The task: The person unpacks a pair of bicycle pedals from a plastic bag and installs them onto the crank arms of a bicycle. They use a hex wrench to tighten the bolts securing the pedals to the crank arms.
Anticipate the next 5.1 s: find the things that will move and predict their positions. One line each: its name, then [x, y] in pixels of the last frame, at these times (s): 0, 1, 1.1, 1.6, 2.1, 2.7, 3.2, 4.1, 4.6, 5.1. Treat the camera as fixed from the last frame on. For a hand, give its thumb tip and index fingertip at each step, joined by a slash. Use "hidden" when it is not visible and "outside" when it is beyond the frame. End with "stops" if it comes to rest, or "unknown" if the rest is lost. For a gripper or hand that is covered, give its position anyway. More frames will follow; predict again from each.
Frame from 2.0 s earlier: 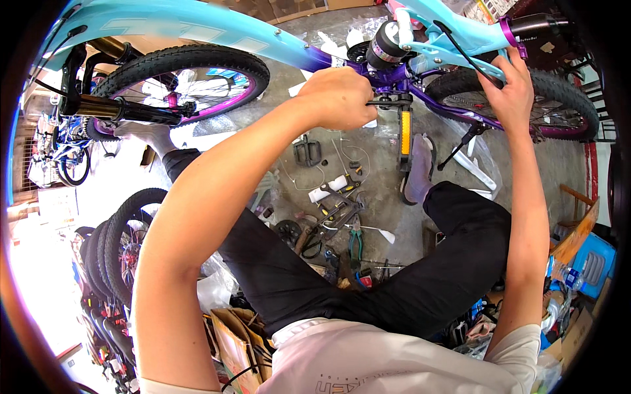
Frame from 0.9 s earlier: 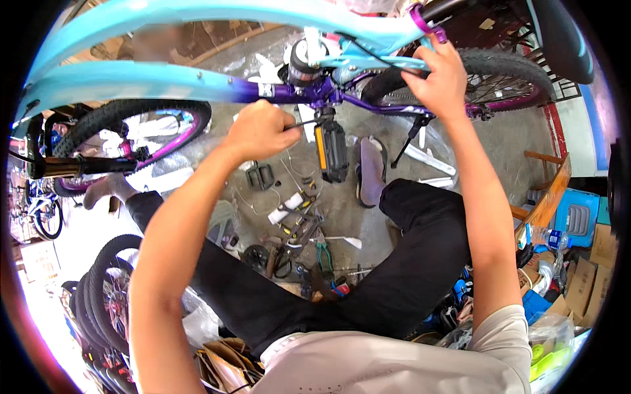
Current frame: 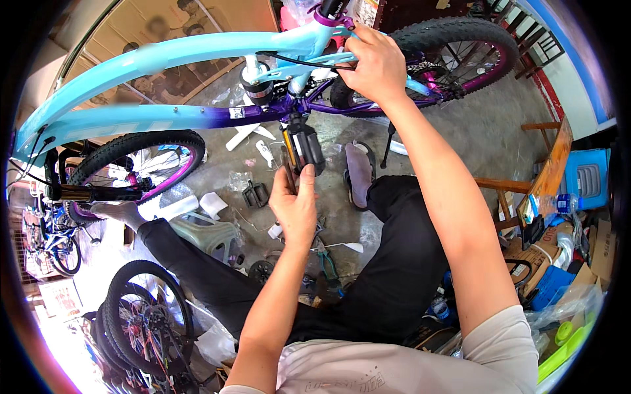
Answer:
black pedal with orange reflectors: [304, 150] [320, 162] [296, 169] [239, 179] [239, 178] [239, 178] [240, 177] [242, 173] [244, 176] [247, 179]
metal wrench: [289, 173] hidden hidden [219, 195] [211, 165] [221, 159] [223, 158] [225, 152] [227, 156] [225, 162]
left hand: [307, 166]/[302, 162] [321, 171]/[317, 174] [297, 177]/[295, 180] [227, 198]/[234, 197] [198, 172]/[198, 165] [211, 167]/[213, 162] [212, 166]/[215, 159] [216, 160]/[221, 151] [218, 164]/[218, 158] [222, 169]/[201, 177]

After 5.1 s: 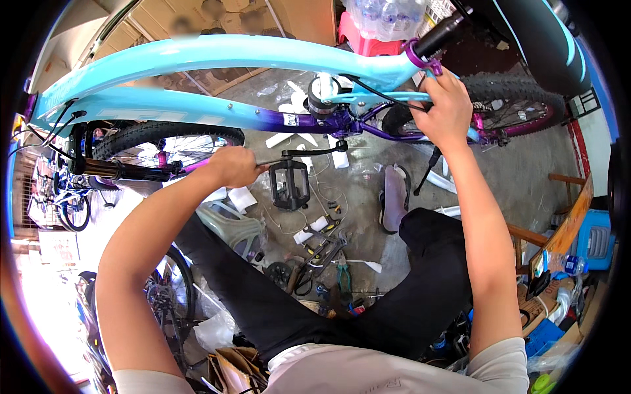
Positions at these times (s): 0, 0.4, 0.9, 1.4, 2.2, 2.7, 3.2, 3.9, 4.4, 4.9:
black pedal with orange reflectors: [289, 184] [289, 188] [279, 193] [276, 188] [299, 179] [298, 180] [307, 182] [304, 191] [300, 195] [303, 183]
metal wrench: [269, 163] [270, 167] [264, 175] [263, 169] [282, 154] [281, 154] [289, 157] [286, 167] [282, 172] [283, 158]
left hand: [265, 169]/[240, 172] [261, 173]/[243, 178] [261, 174]/[248, 183] [262, 167]/[252, 175] [266, 156]/[252, 162] [266, 159]/[253, 162] [282, 163]/[257, 166] [274, 173]/[255, 178] [269, 177]/[255, 182] [277, 166]/[260, 169]
right hand: [415, 98]/[426, 90] [416, 103]/[429, 97] [414, 107]/[426, 99] [409, 92]/[424, 90] [439, 97]/[445, 79] [532, 61]/[535, 64] unknown

